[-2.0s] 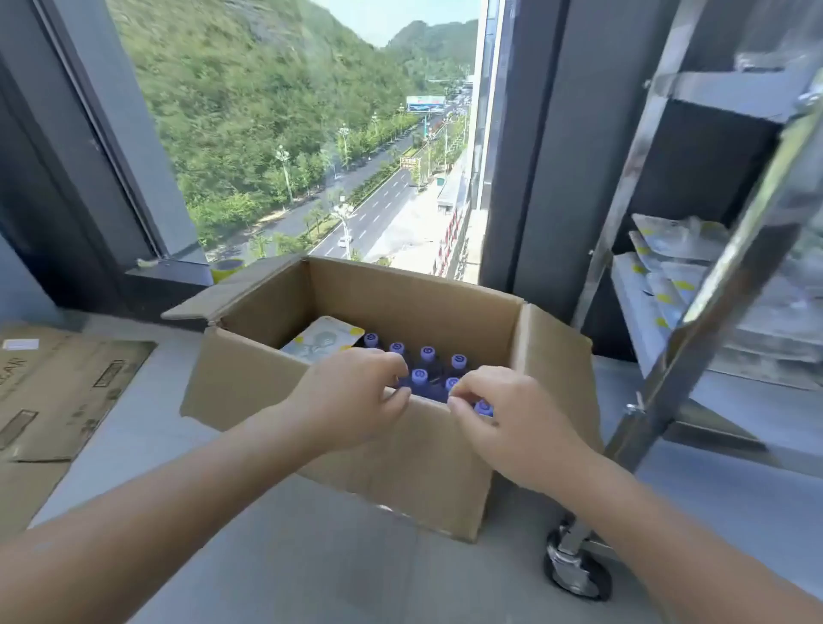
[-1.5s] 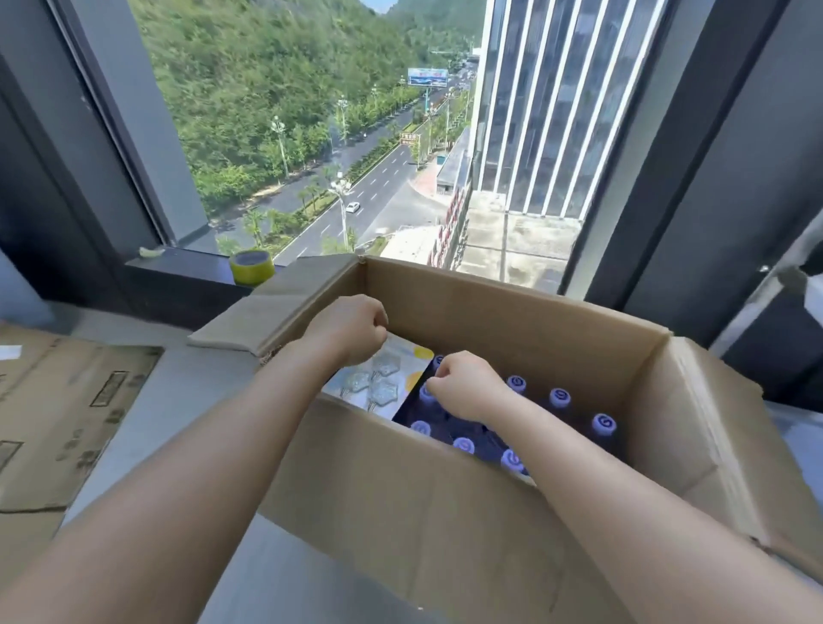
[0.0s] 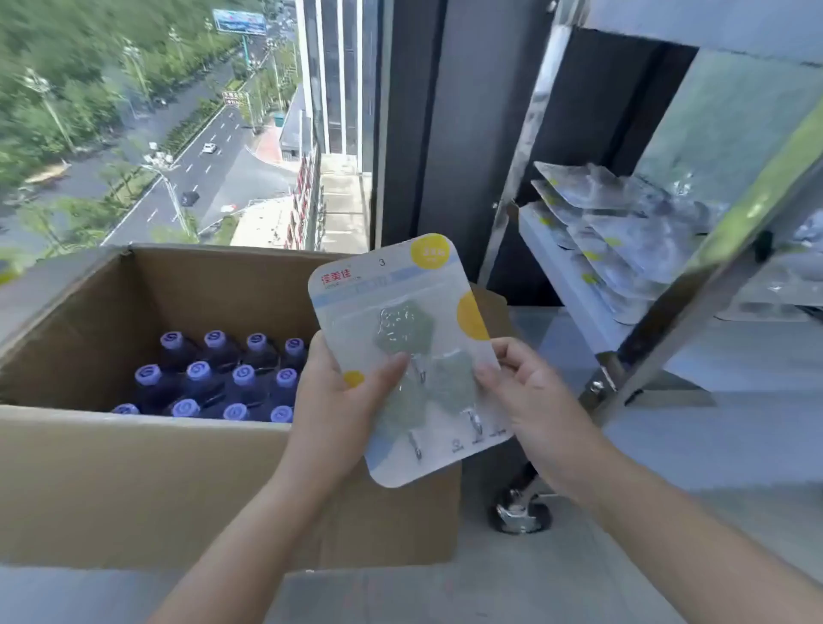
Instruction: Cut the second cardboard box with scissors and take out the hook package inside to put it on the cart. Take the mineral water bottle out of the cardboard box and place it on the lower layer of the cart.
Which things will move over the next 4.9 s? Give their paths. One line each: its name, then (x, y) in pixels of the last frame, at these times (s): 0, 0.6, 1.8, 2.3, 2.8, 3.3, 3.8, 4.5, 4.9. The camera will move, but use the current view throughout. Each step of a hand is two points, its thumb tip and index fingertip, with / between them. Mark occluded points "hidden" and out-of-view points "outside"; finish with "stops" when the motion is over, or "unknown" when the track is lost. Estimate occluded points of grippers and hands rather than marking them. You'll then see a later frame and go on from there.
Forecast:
hook package with three green hexagonal hooks: (411, 360) outside outside outside outside outside outside stops
left hand: (413, 357)/(376, 329) (822, 467)/(799, 469) outside outside outside outside (771, 438)/(718, 424) (329, 351)/(334, 347) (342, 354)/(341, 351)
right hand: (469, 356)/(462, 358) outside outside outside outside outside outside/(790, 425) (367, 356)/(367, 361) (376, 369)/(370, 358)

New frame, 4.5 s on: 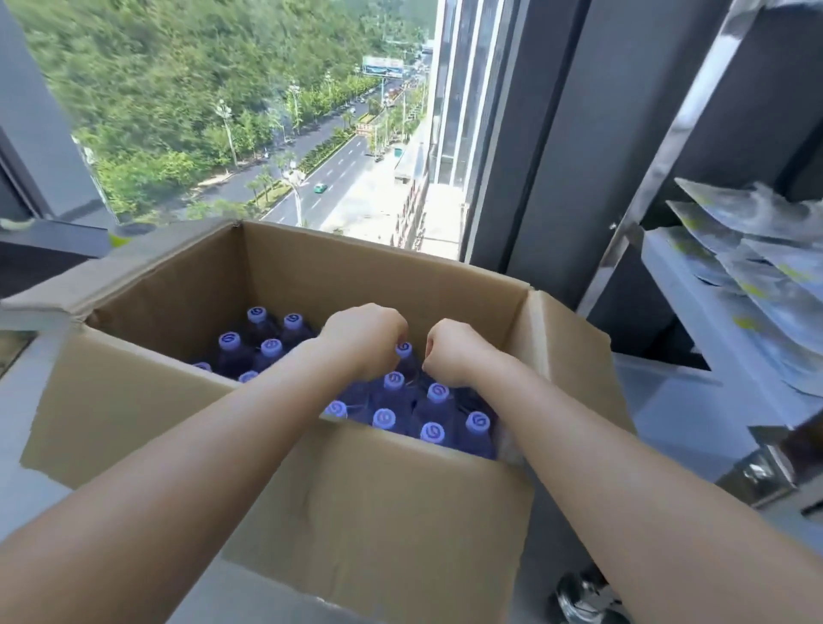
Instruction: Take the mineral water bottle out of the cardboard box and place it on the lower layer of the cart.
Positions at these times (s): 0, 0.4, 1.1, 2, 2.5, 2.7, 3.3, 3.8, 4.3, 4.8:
clear water bottle with blue cap: hidden hidden (397, 393) (475, 396) outside outside outside outside outside (777, 503)
clear water bottle with blue cap: hidden hidden (433, 370) (657, 444) hidden outside outside outside outside outside
left hand: (390, 345)/(396, 342) (404, 356)/(404, 354) (391, 390)/(401, 370) (533, 342)/(491, 312) outside outside outside outside outside outside/(769, 502)
right hand: (429, 361)/(428, 366) (436, 380)/(434, 368) (434, 360)/(442, 350) (625, 335)/(704, 358) outside outside outside outside outside outside

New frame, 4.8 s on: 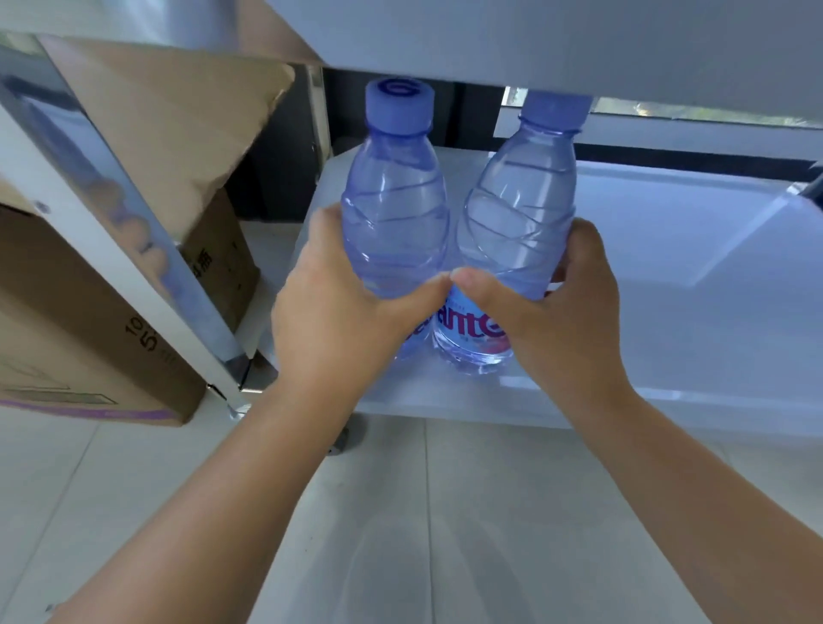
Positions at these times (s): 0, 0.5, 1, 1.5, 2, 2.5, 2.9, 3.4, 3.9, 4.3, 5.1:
clear water bottle with blue cap: (395, 219) (386, 191) (380, 125) (374, 99) (372, 104) (369, 105) (369, 101) (370, 101) (342, 144) stops
clear water bottle with blue cap: (512, 232) (488, 205) (458, 125) (447, 99) (443, 100) (439, 97) (436, 93) (436, 95) (426, 147) stops
left hand: (464, 274)/(380, 217) (426, 284)/(368, 219) (413, 203)/(357, 159) (388, 183)/(343, 151) (410, 207)/(387, 188) (393, 219)/(381, 188) (392, 217)/(367, 168) (396, 219)/(378, 176) (333, 378)/(358, 325) unknown
right hand: (453, 273)/(520, 228) (439, 311)/(487, 238) (418, 214)/(461, 180) (408, 182)/(461, 145) (426, 208)/(437, 197) (433, 214)/(431, 195) (423, 216)/(424, 179) (412, 215)/(418, 180) (372, 347)/(367, 312) unknown

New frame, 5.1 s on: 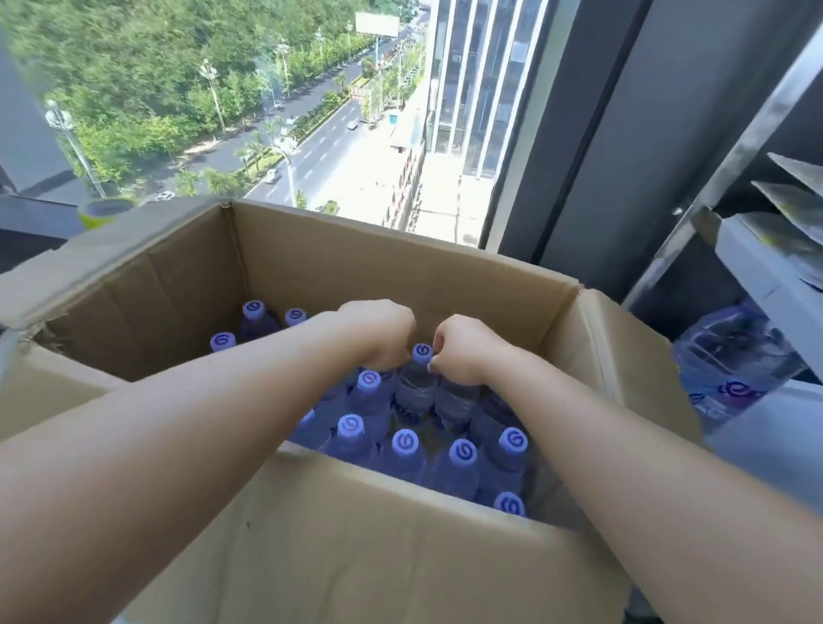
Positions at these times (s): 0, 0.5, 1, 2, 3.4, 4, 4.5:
clear water bottle with blue cap: (369, 407) (373, 403) (377, 399) hidden outside outside outside
clear water bottle with blue cap: (405, 463) (405, 463) (412, 427) hidden outside outside outside
left hand: (401, 348)/(391, 350) (383, 403)/(386, 381) (394, 379)/(387, 367) unknown
right hand: (432, 356)/(437, 355) (389, 439)/(414, 428) (420, 413)/(421, 398) unknown

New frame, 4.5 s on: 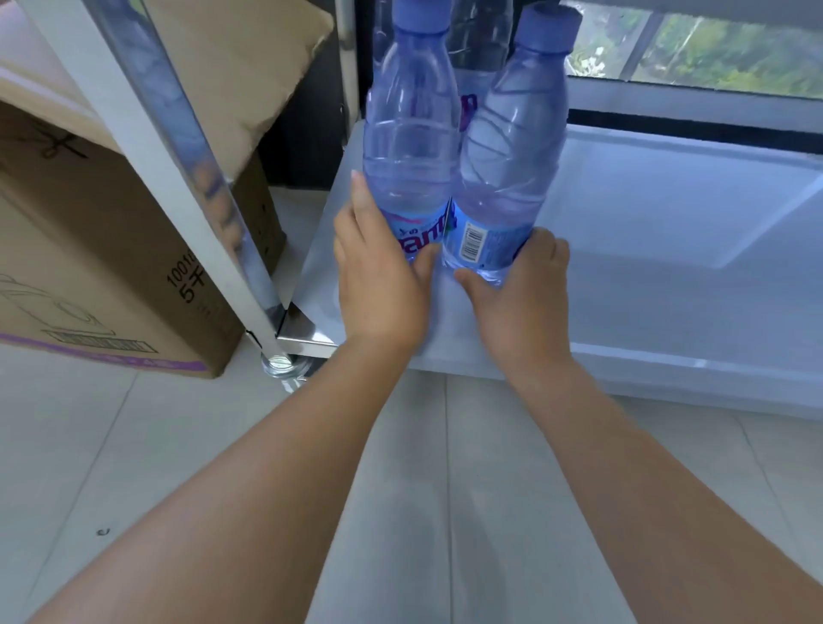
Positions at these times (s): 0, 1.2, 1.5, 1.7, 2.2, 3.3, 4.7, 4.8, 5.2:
clear water bottle with blue cap: (411, 139) (397, 73) (394, 79) (354, 101) stops
clear water bottle with blue cap: (508, 154) (467, 81) (465, 83) (440, 102) stops
clear water bottle with blue cap: hidden hidden hidden hidden hidden (59, 202) outside outside outside
left hand: (431, 244)/(351, 166) (406, 160)/(345, 101) (400, 196)/(362, 149) (411, 219)/(388, 172) (278, 256)/(302, 270) outside outside outside outside
right hand: (457, 267)/(508, 241) (442, 174)/(488, 157) (447, 190)/(480, 171) (436, 204)/(453, 188) (275, 229)/(304, 228) (16, 151)/(49, 142) outside outside outside/(27, 184)

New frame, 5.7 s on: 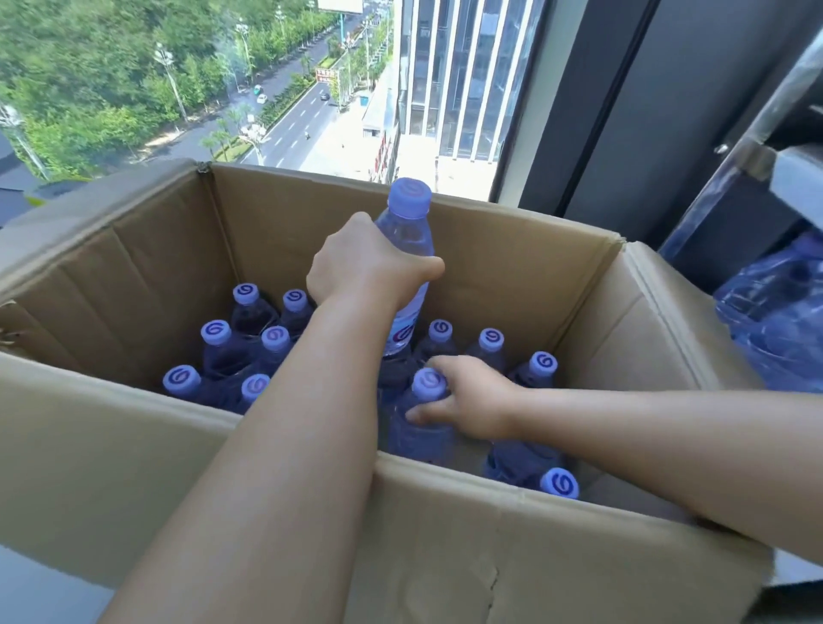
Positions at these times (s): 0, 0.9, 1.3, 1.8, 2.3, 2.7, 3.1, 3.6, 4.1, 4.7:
clear water bottle with blue cap: (401, 270) hidden outside outside outside outside (801, 422) (782, 405) (773, 399) outside
clear water bottle with blue cap: (422, 421) hidden hidden outside outside outside outside outside outside outside

